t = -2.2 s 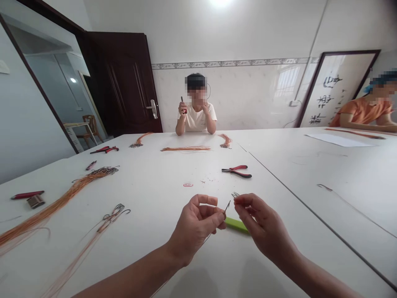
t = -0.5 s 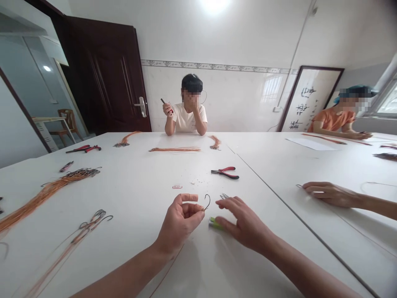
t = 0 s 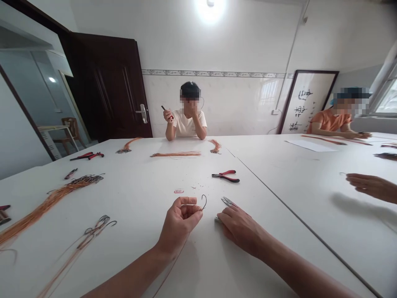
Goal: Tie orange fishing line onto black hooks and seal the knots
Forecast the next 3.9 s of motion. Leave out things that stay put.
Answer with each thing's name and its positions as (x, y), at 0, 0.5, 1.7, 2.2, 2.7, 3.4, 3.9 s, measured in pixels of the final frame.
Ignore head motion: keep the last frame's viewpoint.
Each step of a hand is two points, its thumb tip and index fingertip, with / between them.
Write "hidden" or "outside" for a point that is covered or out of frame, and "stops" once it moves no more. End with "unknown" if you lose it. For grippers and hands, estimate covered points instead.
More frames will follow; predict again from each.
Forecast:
black hook with orange line: (205, 202) (205, 202) (216, 211) (216, 211) (214, 209) (215, 212) (219, 215)
green lighter: (225, 222) (228, 205) (223, 227) (223, 225) (222, 220) (222, 224) (222, 224)
left hand: (203, 211)/(196, 201) (202, 212)/(197, 205) (209, 222)/(206, 216) (210, 222)/(206, 217) (208, 221)/(205, 214) (209, 222)/(205, 212) (214, 227)/(208, 215)
right hand: (226, 222)/(227, 230) (227, 206)/(226, 210) (220, 212)/(229, 237) (220, 214)/(227, 237) (217, 223)/(220, 225) (225, 215)/(227, 224) (219, 226)/(220, 234)

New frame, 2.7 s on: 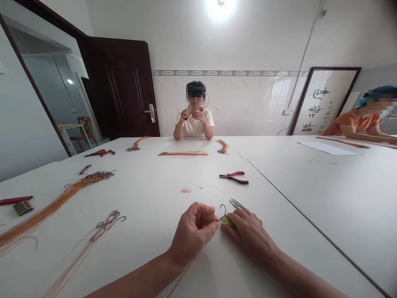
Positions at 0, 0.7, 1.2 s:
left hand: (218, 223)/(214, 216) (219, 224)/(215, 213) (224, 230)/(218, 217)
right hand: (226, 225)/(229, 228) (235, 218)/(237, 227) (229, 229)/(230, 237)

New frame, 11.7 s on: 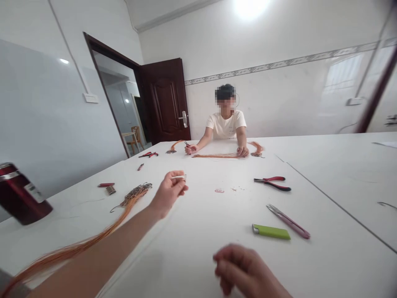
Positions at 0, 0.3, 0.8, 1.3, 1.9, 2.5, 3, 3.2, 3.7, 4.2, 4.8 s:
black hook with orange line: (183, 178) (245, 208) (240, 200) (242, 206) (239, 211) (241, 202) (242, 203) (236, 196) (245, 205) (247, 206) (242, 205)
left hand: (186, 182)/(183, 176) (249, 209)/(249, 206) (242, 211)/(234, 202) (241, 214)/(233, 205) (242, 216)/(234, 206) (237, 208)/(234, 202) (238, 209)/(234, 202) (233, 204)/(228, 198) (241, 211)/(236, 204) (244, 213)/(238, 204) (238, 209)/(234, 202)
right hand: (222, 246)/(218, 245) (249, 206)/(244, 212) (243, 210)/(239, 210) (241, 215)/(241, 221) (243, 217)/(242, 222) (246, 212)/(243, 213) (252, 211)/(249, 214) (279, 191)/(274, 187) (247, 211)/(243, 211) (253, 217)/(250, 222) (271, 228)/(264, 215)

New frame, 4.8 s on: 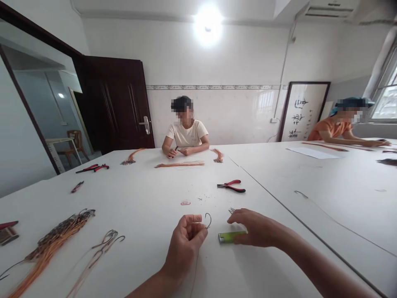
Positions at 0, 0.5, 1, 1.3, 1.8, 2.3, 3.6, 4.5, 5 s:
green lighter: (232, 237) (232, 237) (228, 226) (226, 227) (225, 224) (225, 224) (230, 236) (228, 240) (231, 236)
black hook with orange line: (209, 220) (208, 217) (208, 220) (209, 220) (209, 218) (210, 219) (217, 230) (218, 228) (216, 224)
left hand: (205, 227)/(201, 219) (206, 227)/(202, 219) (206, 229)/(203, 221) (206, 228)/(204, 222) (206, 228)/(204, 223) (208, 229)/(205, 224) (215, 239)/(214, 231) stops
right hand: (236, 238)/(229, 225) (235, 231)/(241, 240) (232, 226)/(235, 234) (230, 226)/(232, 232) (230, 226)/(230, 231) (229, 225)/(229, 230) (233, 226)/(236, 227) stops

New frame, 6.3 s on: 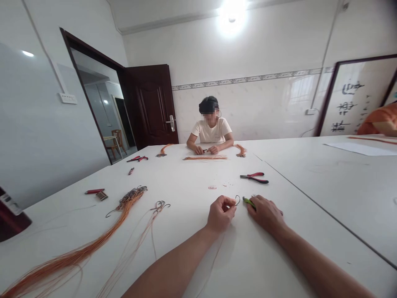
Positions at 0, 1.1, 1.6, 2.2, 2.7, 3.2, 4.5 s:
green lighter: (249, 203) hidden (244, 207) (243, 209) (246, 207) (248, 205) (250, 198)
black hook with orange line: (238, 200) (240, 199) (236, 202) (236, 201) (239, 202) (231, 195) (237, 190)
left hand: (236, 207)/(236, 204) (235, 205)/(230, 197) (234, 206)/(230, 200) (234, 206)/(230, 202) (236, 207)/(231, 202) (229, 199)/(225, 197) (234, 195)/(230, 192)

